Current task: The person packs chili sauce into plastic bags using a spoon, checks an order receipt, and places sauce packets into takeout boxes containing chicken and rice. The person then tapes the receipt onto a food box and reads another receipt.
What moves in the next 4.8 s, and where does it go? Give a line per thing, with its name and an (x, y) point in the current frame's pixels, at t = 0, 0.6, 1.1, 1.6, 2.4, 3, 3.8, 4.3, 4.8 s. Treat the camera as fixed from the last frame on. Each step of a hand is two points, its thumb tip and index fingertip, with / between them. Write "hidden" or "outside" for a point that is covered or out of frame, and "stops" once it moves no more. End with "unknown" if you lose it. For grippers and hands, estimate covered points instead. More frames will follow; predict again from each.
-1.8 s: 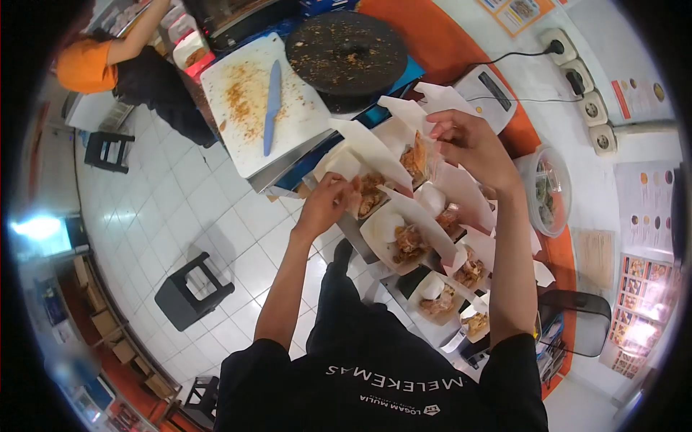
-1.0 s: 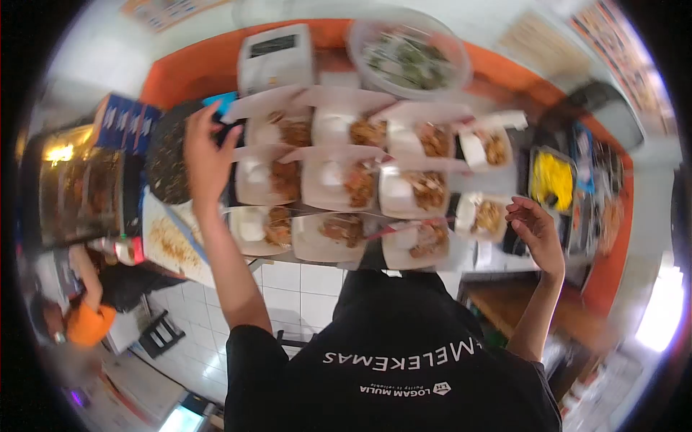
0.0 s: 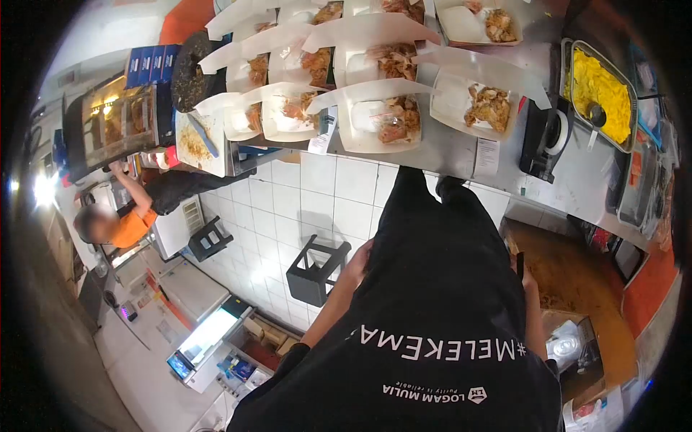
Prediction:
orange chili sauce packet: (637, 163) (637, 163) (634, 166) (548, 145) (470, 91) stops
red pen: hidden (516, 116) (516, 116) (516, 116) (516, 116) (512, 136) (508, 170) (504, 175) (529, 143)
left hand: (368, 250)/(371, 255) (364, 214)/(368, 218) (419, 269)/(420, 269) (424, 249)/(424, 241) (467, 128)/(474, 116) (480, 166)/(484, 150) (483, 168)/(487, 140) (483, 171)/(488, 141) (463, 146)/(439, 110)
right hand: (507, 255)/(506, 249) (618, 183)/(618, 177) (638, 171)/(639, 167) (577, 147)/(573, 132) (520, 156)/(520, 137) (513, 149)/(518, 138) (501, 163)/(504, 162) (498, 170)/(501, 171) (522, 144)/(533, 124)

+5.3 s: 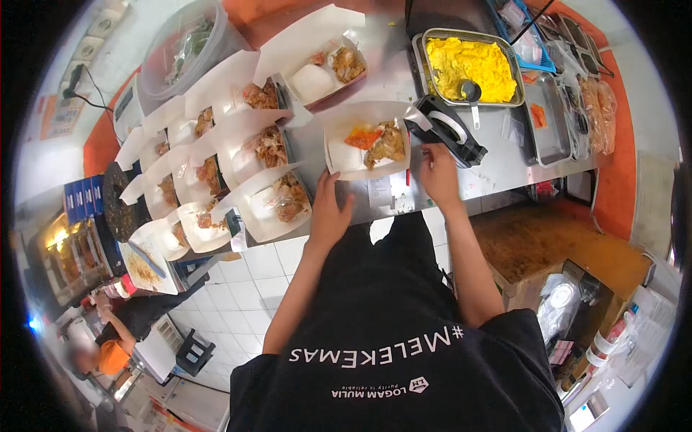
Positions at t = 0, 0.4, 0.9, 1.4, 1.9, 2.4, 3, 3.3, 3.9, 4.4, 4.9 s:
red takeout box of chicken and rice: (367, 144) (363, 150) (371, 151) (369, 157) (368, 154) (374, 148) (372, 147) (372, 148) (373, 149) (362, 153) (375, 148)
white order receipt: (379, 192) (379, 192) (379, 192) (379, 192) (379, 192) (379, 192) (379, 192) (385, 190) (397, 185) (383, 152) (368, 153)
left hand: (348, 192)/(330, 168) (337, 167)/(333, 135) (360, 178)/(331, 140) (359, 199)/(334, 151) (357, 187)/(361, 157) (369, 176)/(374, 143) (373, 177)/(372, 147) (374, 179)/(372, 149) (380, 181)/(371, 149) (361, 156)/(346, 129) (368, 158)/(363, 140)
right hand: (426, 156)/(427, 135) (403, 160)/(389, 137) (395, 165)/(404, 133) (404, 188)/(401, 146) (403, 175)/(396, 154) (474, 154)/(474, 153) (467, 182)/(466, 183) (378, 173)/(381, 183) (399, 182)/(405, 178) (389, 157)/(391, 149) (475, 149)/(478, 145)

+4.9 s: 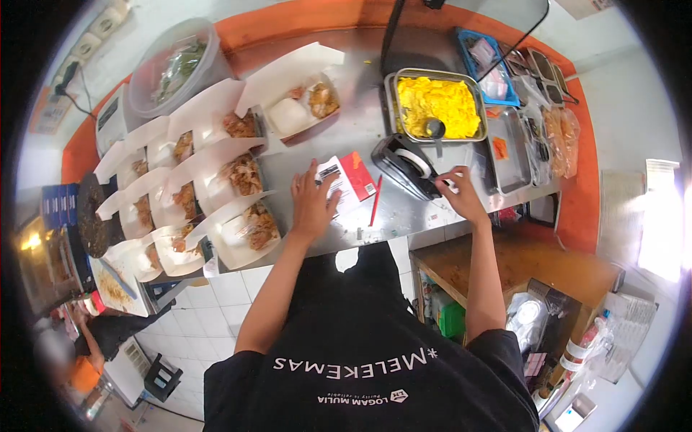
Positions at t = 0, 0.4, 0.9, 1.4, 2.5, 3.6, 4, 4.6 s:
red takeout box of chicken and rice: (344, 183) (346, 182) (344, 183) (344, 183) (342, 185) (328, 15) (293, 48) (229, 66)
white order receipt: (337, 187) (337, 187) (338, 188) (338, 189) (337, 190) (335, 12) (292, 45) (231, 61)
left hand: (338, 193)/(334, 175) (340, 192)/(335, 175) (338, 196)/(332, 177) (336, 196)/(330, 175) (333, 207)/(331, 175) (275, 166)/(226, 99) (184, 280)/(179, 273) (216, 271)/(208, 271)
right hand: (438, 184)/(441, 179) (449, 199)/(450, 200) (373, 204)/(376, 201) (404, 177)/(412, 173) (354, 210)/(357, 208) outside/(369, 2) (302, 27)/(307, 31) (281, 190)/(281, 187)

